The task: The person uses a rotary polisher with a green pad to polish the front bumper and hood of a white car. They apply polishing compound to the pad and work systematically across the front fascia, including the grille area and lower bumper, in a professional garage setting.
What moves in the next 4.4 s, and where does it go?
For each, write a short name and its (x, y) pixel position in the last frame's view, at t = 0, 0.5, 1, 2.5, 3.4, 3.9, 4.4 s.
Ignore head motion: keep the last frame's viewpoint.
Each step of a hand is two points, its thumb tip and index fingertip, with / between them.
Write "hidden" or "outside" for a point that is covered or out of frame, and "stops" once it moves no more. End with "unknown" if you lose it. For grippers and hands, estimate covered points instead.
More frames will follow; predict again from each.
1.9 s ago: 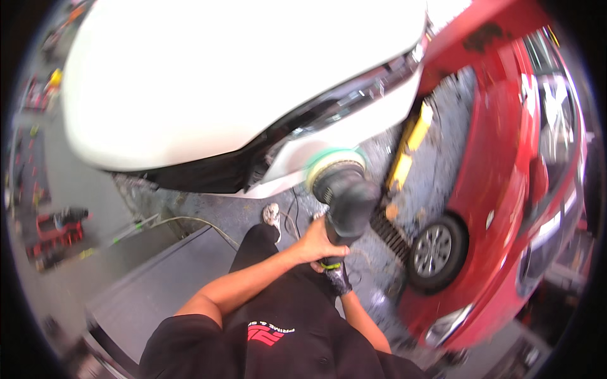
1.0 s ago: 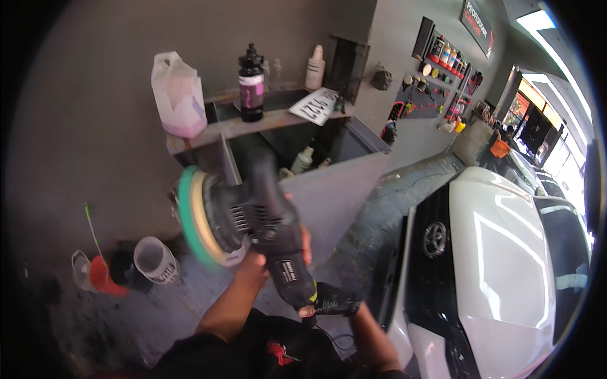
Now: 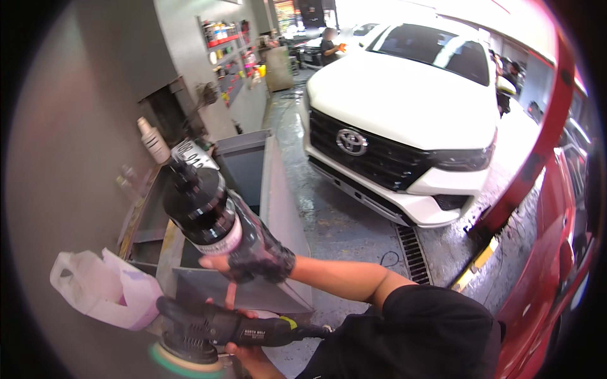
black rotary polisher with green pad: (224, 328) (341, 266) (425, 261) (393, 313) (400, 314) stops
black polishing compound bottle with purple label: (204, 210) (416, 246) (468, 276) (459, 245) (464, 246) (464, 250) (462, 245)
left hand: (231, 347)/(206, 298) (341, 276)/(342, 254) (433, 270)/(427, 257) (413, 310)/(407, 300) (412, 317)/(407, 301) (417, 315)/(411, 300) (418, 316)/(413, 299)
right hand: (205, 264)/(208, 191) (423, 232)/(402, 231) (479, 278)/(453, 278) (476, 237)/(452, 232) (478, 231)/(461, 231) (483, 238)/(462, 234) (476, 233)/(457, 232)

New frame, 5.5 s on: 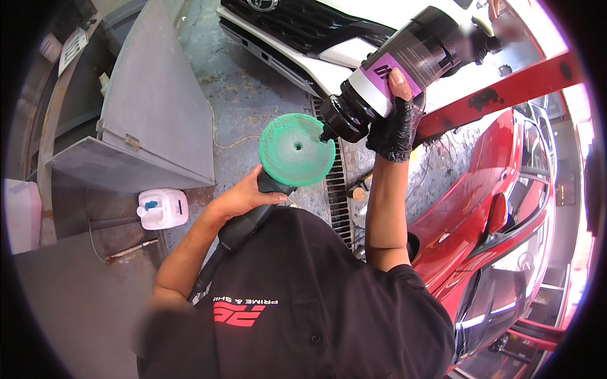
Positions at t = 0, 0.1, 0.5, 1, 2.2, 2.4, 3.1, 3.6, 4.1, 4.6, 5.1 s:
black rotary polisher with green pad: (273, 188) (270, 188) (268, 190) (262, 190) (164, 189) (161, 197) (166, 185) (252, 134) (424, 102) (355, 78) (391, 92)
black polishing compound bottle with purple label: (391, 76) (391, 74) (384, 64) (338, 64) hidden hidden hidden hidden hidden hidden hidden
left hand: (286, 200)/(279, 166) (286, 200)/(282, 168) (281, 198)/(282, 172) (277, 198)/(277, 172) (182, 234)/(178, 220) (178, 244)/(172, 232) (179, 224)/(173, 211) (270, 143)/(266, 125) (431, 119)/(432, 99) (364, 68)/(369, 71) (403, 91)/(403, 88)
right hand: (398, 71)/(399, 59) (399, 70)/(401, 57) (390, 57)/(391, 46) (348, 52)/(337, 42) unknown

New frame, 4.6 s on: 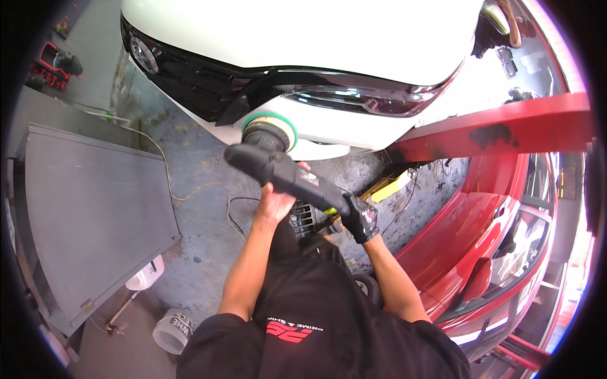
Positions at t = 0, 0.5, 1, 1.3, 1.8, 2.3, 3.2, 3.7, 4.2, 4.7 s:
black rotary polisher with green pad: (280, 171) (348, 160) (317, 195) (293, 168) (310, 173) (319, 174) (272, 161) (268, 162) (307, 161) (288, 157)
left hand: (275, 182)/(299, 159) (358, 182)/(362, 166) (324, 205)/(325, 183) (300, 164)/(289, 169) (320, 168)/(310, 176) (341, 175)/(318, 179) (277, 157)/(267, 158) (272, 155)/(256, 162) (326, 152)/(282, 158) (303, 149)/(267, 157)
right hand: (343, 210)/(344, 198) (403, 201)/(403, 190) (380, 207)/(367, 191) (350, 180)/(343, 167) (368, 183)/(360, 168) (382, 188)/(375, 173) (342, 193)/(345, 179) (338, 198)/(335, 182) (367, 203)/(359, 188) (354, 197)/(345, 184)

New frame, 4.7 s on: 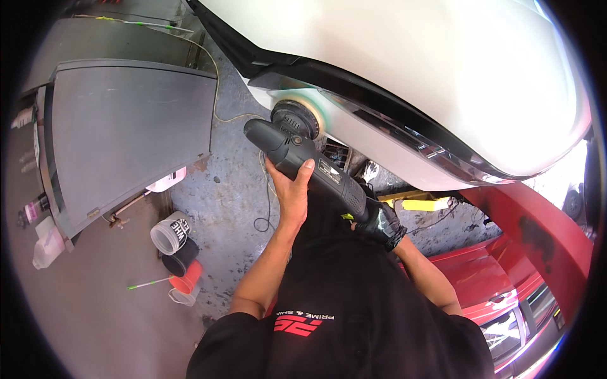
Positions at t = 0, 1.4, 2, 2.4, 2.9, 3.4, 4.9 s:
black rotary polisher with green pad: (303, 156) (285, 151) (302, 155) (309, 161) (379, 199) (293, 147) (394, 189)
left hand: (313, 165)/(281, 148) (283, 151)/(265, 140) (308, 159)/(278, 142) (322, 168)/(288, 150) (401, 215)/(354, 191) (297, 154)/(285, 145) (380, 199)/(389, 182)
right hand: (353, 228)/(357, 205) (334, 223)/(337, 198) (353, 230)/(356, 205) (359, 231)/(364, 202) (410, 253)/(410, 235) (348, 202)/(359, 184) (424, 223)/(431, 207)

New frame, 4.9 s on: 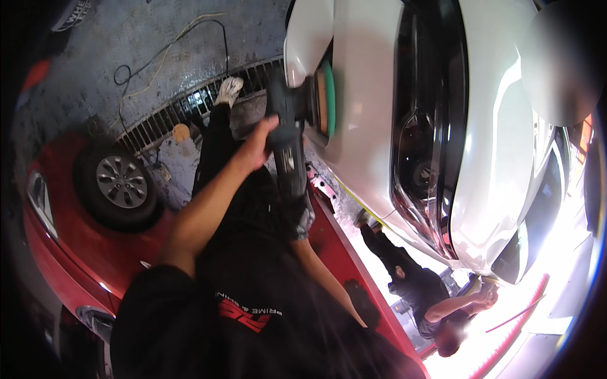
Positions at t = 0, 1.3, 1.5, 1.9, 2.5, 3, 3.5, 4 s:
black rotary polisher with green pad: (289, 133) (299, 60) (310, 74) (323, 19) (314, 4) (322, 45) (323, 62) (323, 48)
left hand: (278, 119)/(295, 119) (319, 65)/(280, 8) (336, 87)/(296, 20) (347, 26)/outside (335, 5)/outside (350, 58)/outside (350, 73)/(306, 5) (344, 58)/outside
right hand: (277, 196)/(294, 190) (270, 161)/(287, 139) (272, 177)/(286, 152) (266, 134)/(280, 112) (262, 100)/(270, 95) (270, 157)/(277, 138) (293, 182)/(294, 163) (288, 169)/(289, 142)

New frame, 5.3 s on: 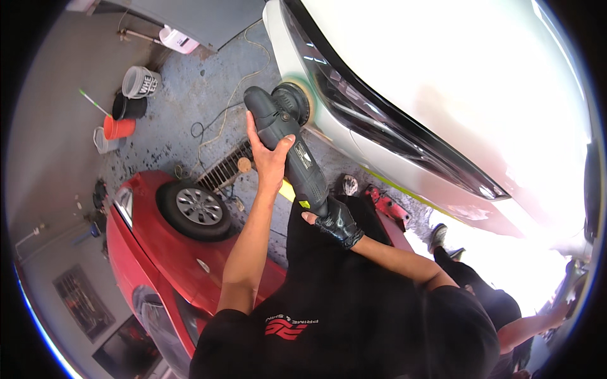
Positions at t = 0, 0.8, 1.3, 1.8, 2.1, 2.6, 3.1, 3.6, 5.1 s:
black rotary polisher with green pad: (285, 136) (330, 165) (366, 191) (381, 198) (361, 185) (342, 168) (319, 142) (296, 110) (283, 86)
left hand: (291, 138)/(251, 112) (324, 164)/(311, 159) (361, 193)/(360, 192) (371, 196)/(378, 199) (346, 178)/(356, 180) (322, 157)/(333, 163) (301, 133)/(308, 133) (283, 101)/(288, 104) (283, 90)/(260, 77)
right hand: (304, 215)/(312, 201) (377, 230)/(381, 211) (415, 240)/(418, 217) (425, 237)/(429, 224) (400, 229)/(408, 218) (373, 209)/(379, 201) (331, 184)/(341, 179) (305, 150)/(313, 146) (286, 139)/(294, 132)

